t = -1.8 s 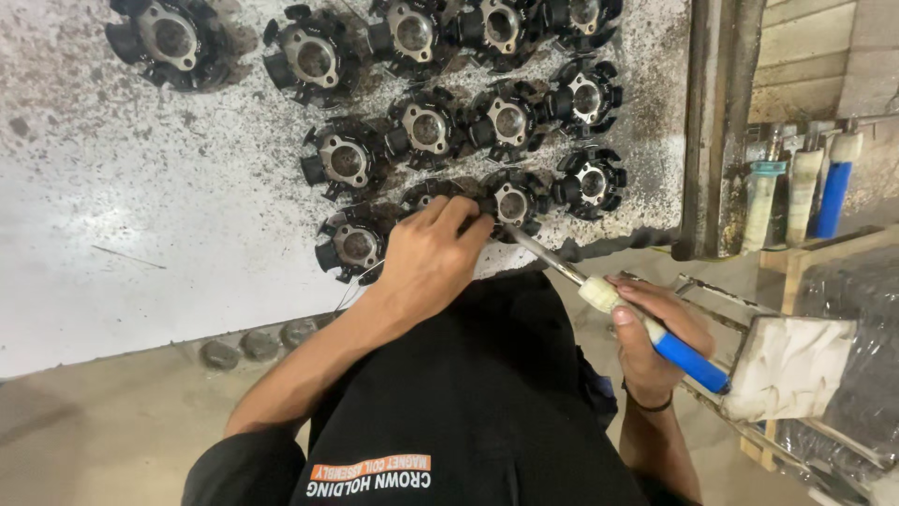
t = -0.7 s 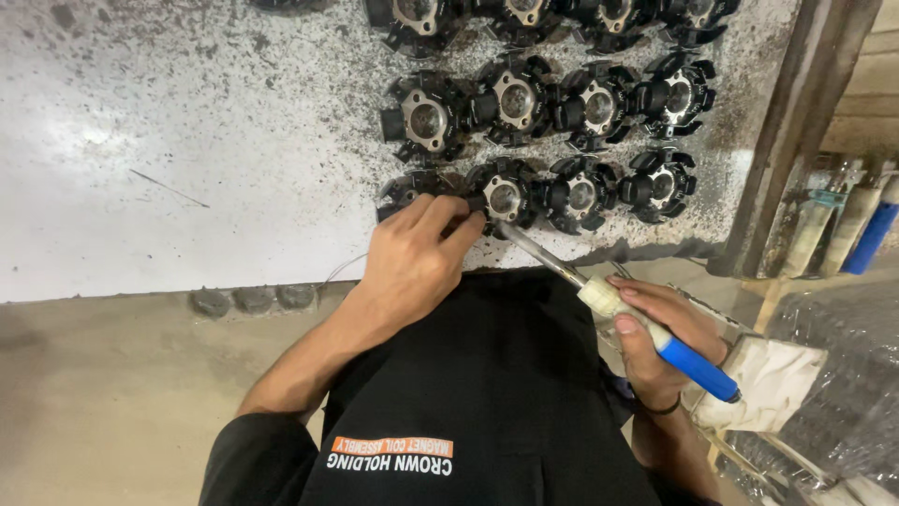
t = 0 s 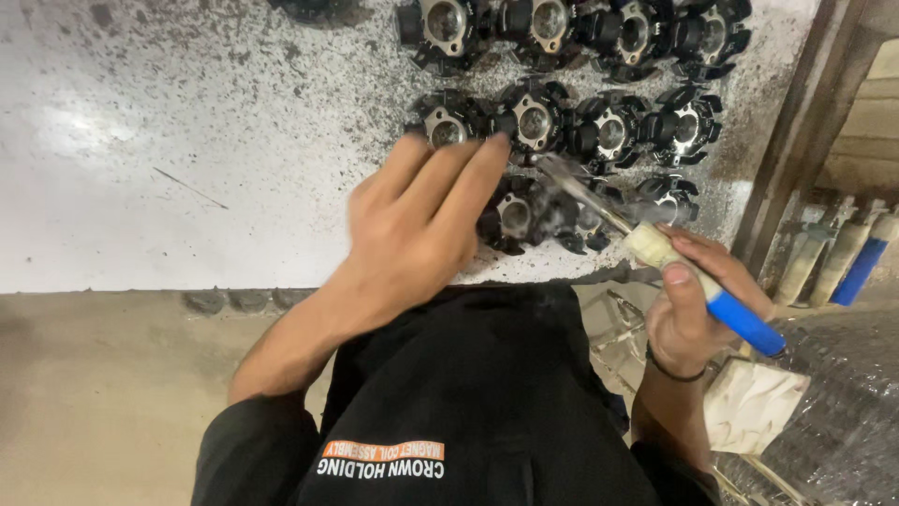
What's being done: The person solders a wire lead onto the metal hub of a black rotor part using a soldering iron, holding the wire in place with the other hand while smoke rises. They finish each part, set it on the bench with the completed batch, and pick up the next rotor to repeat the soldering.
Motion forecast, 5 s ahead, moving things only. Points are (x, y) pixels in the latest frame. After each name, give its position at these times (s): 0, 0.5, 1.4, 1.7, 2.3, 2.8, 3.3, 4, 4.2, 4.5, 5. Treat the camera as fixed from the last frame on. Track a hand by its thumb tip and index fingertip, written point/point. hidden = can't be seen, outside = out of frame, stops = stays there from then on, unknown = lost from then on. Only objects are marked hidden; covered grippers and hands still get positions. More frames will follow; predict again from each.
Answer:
blue-handled soldering iron: (657, 252) (638, 213) (671, 93) (667, 84) (665, 82) (667, 79) outside outside outside outside outside
thin solder wire: hidden hidden hidden (366, 211) (360, 221) (358, 229) (328, 167) (343, 157) (341, 162) (349, 172) (359, 79)
left hand: (469, 189)/(489, 154) (485, 161)/(498, 133) (490, 35)/(500, 5) (488, 15)/outside (498, 24)/outside (502, 29)/outside outside outside outside outside outside
right hand: (684, 271)/(714, 252) (645, 216)/(658, 204) (697, 100)/(710, 87) (689, 85)/(697, 71) (685, 80)/(693, 70) (691, 65)/(697, 73) outside outside outside outside outside

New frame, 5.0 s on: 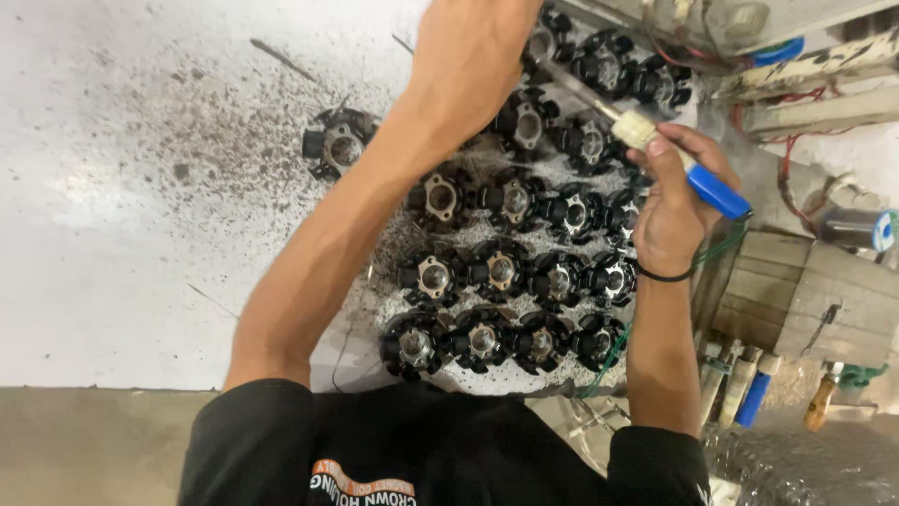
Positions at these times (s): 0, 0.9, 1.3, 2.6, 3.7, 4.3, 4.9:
blue-handled soldering iron: (642, 135) (639, 77) (659, 100) (572, 55) (540, 183) (551, 171) (522, 288)
thin solder wire: (368, 278) (386, 265) (347, 272) (343, 280) (287, 341) (289, 358) (244, 435)
left hand: (515, 32)/(522, 19) (513, 51)/(521, 42) (443, 16)/(447, 15) (432, 20)/(435, 9) (409, 119)/(419, 109) (407, 110)/(418, 105) (389, 220)/(401, 209)
right hand: (662, 143)/(667, 132) (645, 74)/(651, 66) (690, 96)/(694, 85) (580, 49)/(587, 41) (552, 180)/(556, 165) (573, 173)/(577, 164) (537, 296)/(545, 281)

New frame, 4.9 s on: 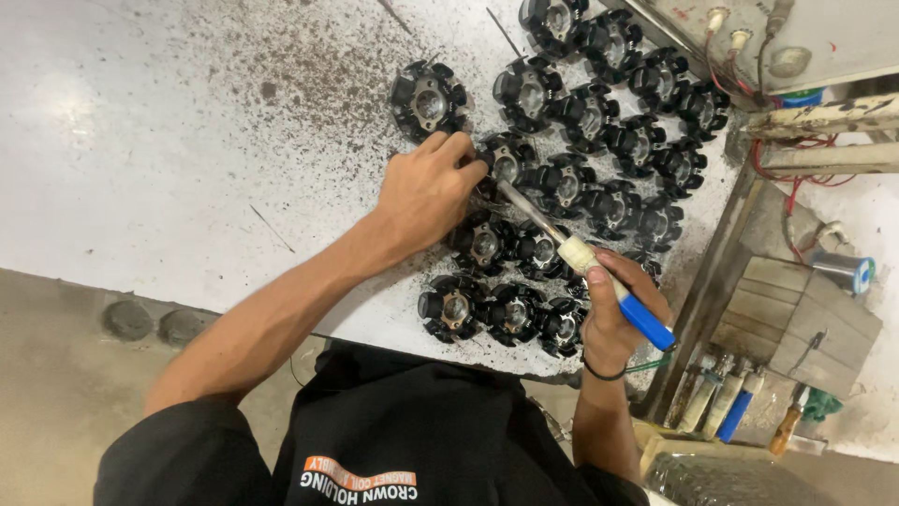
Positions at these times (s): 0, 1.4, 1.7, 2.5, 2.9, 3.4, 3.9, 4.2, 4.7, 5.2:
blue-handled soldering iron: (583, 260) (560, 343) (560, 340) (554, 382) (530, 403) (533, 411) (523, 417) (581, 339) (542, 226) (530, 195)
thin solder wire: (292, 363) (319, 296) (317, 292) (301, 325) (290, 332) (288, 331) (288, 334) (212, 304) (206, 162) (193, 166)
left hand: (465, 179)/(478, 170) (445, 267)/(460, 251) (447, 270)/(459, 252) (401, 322)/(424, 300) (413, 336)/(431, 321) (413, 339)/(429, 321) (421, 343)/(440, 323) (358, 236)/(372, 240) (390, 117)/(413, 116) (398, 125)/(400, 123)
right hand: (598, 268)/(606, 256) (567, 352)/(576, 339) (570, 348)/(580, 335) (572, 406)/(575, 378) (541, 413)/(548, 396) (539, 420)/(548, 404) (524, 430)/(538, 416) (627, 375)/(609, 347) (573, 259)/(570, 232) (554, 217)/(548, 190)

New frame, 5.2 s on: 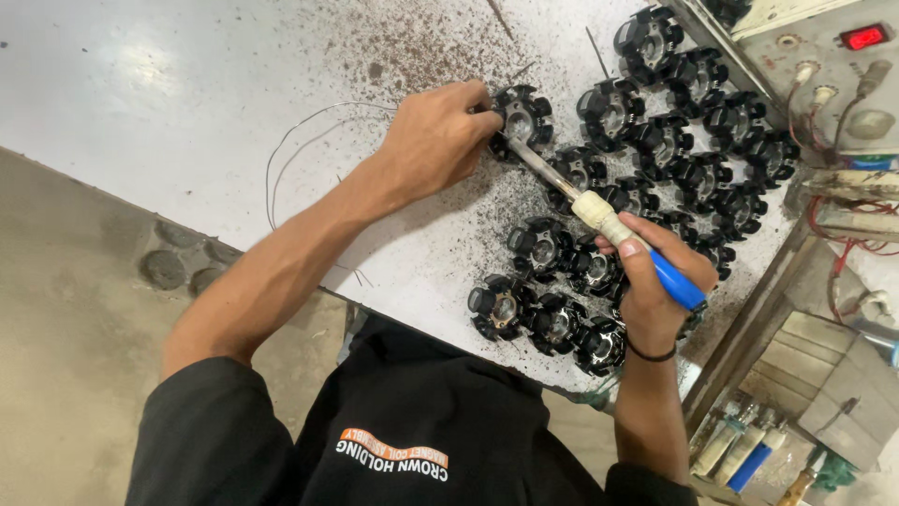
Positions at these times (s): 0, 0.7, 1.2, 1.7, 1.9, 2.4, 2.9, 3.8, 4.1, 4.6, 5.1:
blue-handled soldering iron: (601, 216) (659, 226) outside (763, 491) (762, 465) (762, 465) (762, 465) (762, 465) (762, 465) (762, 465) hidden
cream-handled soldering iron with teal collar: (728, 429) (728, 429) (728, 429) (728, 429) (728, 429) (728, 429) (728, 429) outside (607, 437) (591, 344) (583, 193)
thin solder wire: (292, 135) (288, 141) hidden hidden hidden outside hidden hidden hidden hidden (280, 137)
left hand: (487, 128)/(489, 127) (485, 88)/(488, 95) (375, 162)/(420, 136) (461, 389)/(464, 373) (540, 477)/(546, 467) outside outside outside/(567, 505) (602, 488)/(605, 483) (594, 401)/(608, 396) (502, 124)/(511, 121)
right hand: (630, 241)/(626, 214) (713, 277)/(706, 249) outside outside outside outside (673, 471)/(674, 467) outside (621, 489)/(654, 491) (619, 415)/(641, 344) (600, 201)/(595, 178)

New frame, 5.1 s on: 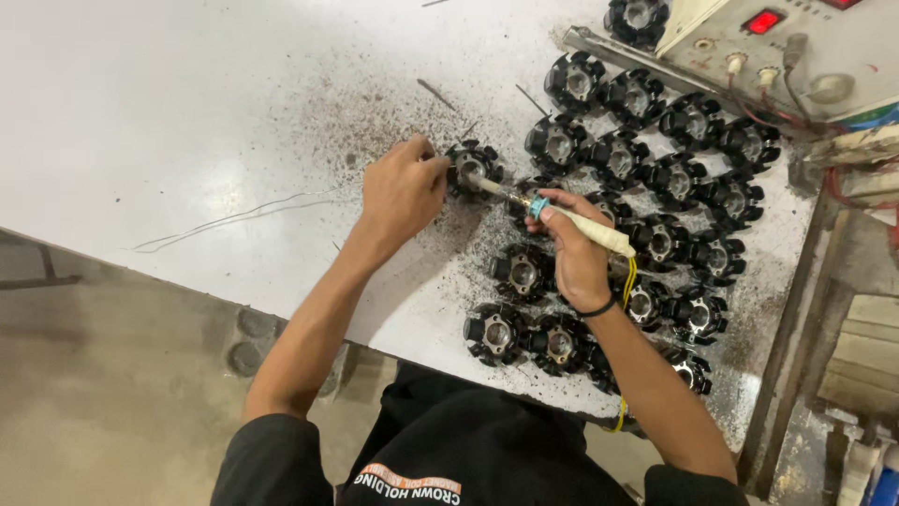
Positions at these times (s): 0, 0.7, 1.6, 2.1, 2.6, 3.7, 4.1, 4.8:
cream-handled soldering iron with teal collar: (549, 212) (541, 217) (540, 217) (610, 337) (560, 405) (560, 411) (562, 411) (588, 344)
thin solder wire: (260, 211) (293, 242) (290, 227) (277, 284) (333, 340) (343, 350) (322, 333) (364, 301)
left hand: (439, 166)/(447, 162) (439, 175)/(448, 174) (443, 175)/(447, 174) (417, 256)/(430, 242) (465, 351)/(479, 341) (469, 352)/(482, 338) (476, 349)/(485, 338) (499, 277)/(506, 272)
right hand: (549, 211)/(542, 192) (536, 214)/(531, 192) (536, 215)/(533, 191) (609, 336)/(606, 307) (565, 412)/(559, 383) (565, 413)/(561, 382) (571, 416)/(568, 386) (592, 343)/(589, 318)

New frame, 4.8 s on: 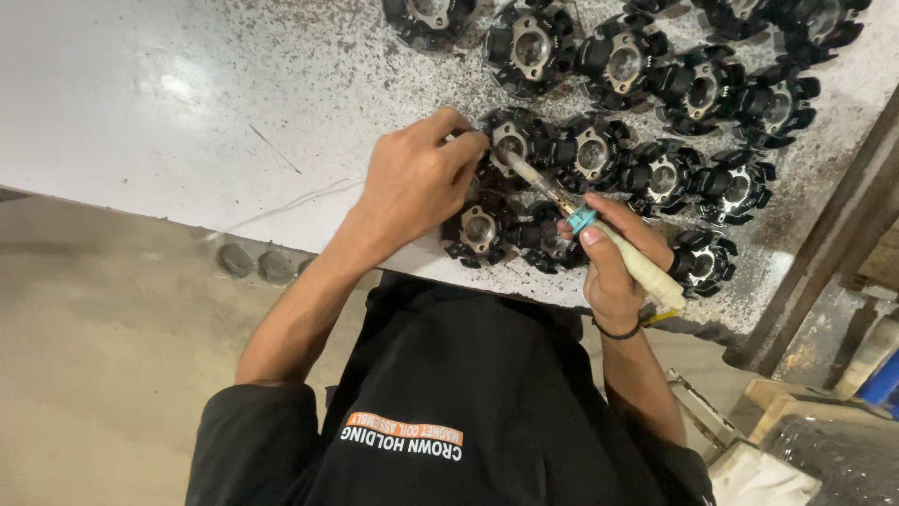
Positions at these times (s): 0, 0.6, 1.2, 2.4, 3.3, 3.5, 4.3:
cream-handled soldering iron with teal collar: (590, 226) (588, 228) (589, 228) (617, 120) (612, 122) (613, 121) (623, 120)
thin solder wire: (295, 201) (259, 195) (279, 214) (259, 87) (273, 113) (288, 124) (258, 97)
left hand: (474, 154)/(482, 145) (474, 160)/(484, 146) (475, 161)/(485, 145) (497, 41)/(502, 33) (492, 47)/(499, 44) (493, 45)/(503, 36) (495, 39)/(502, 34)
right hand: (594, 231)/(592, 199) (593, 231)/(592, 200) (595, 232)/(594, 200) (619, 122)/(620, 89) (613, 126)/(617, 92) (608, 126)/(614, 91) (617, 127)/(621, 92)

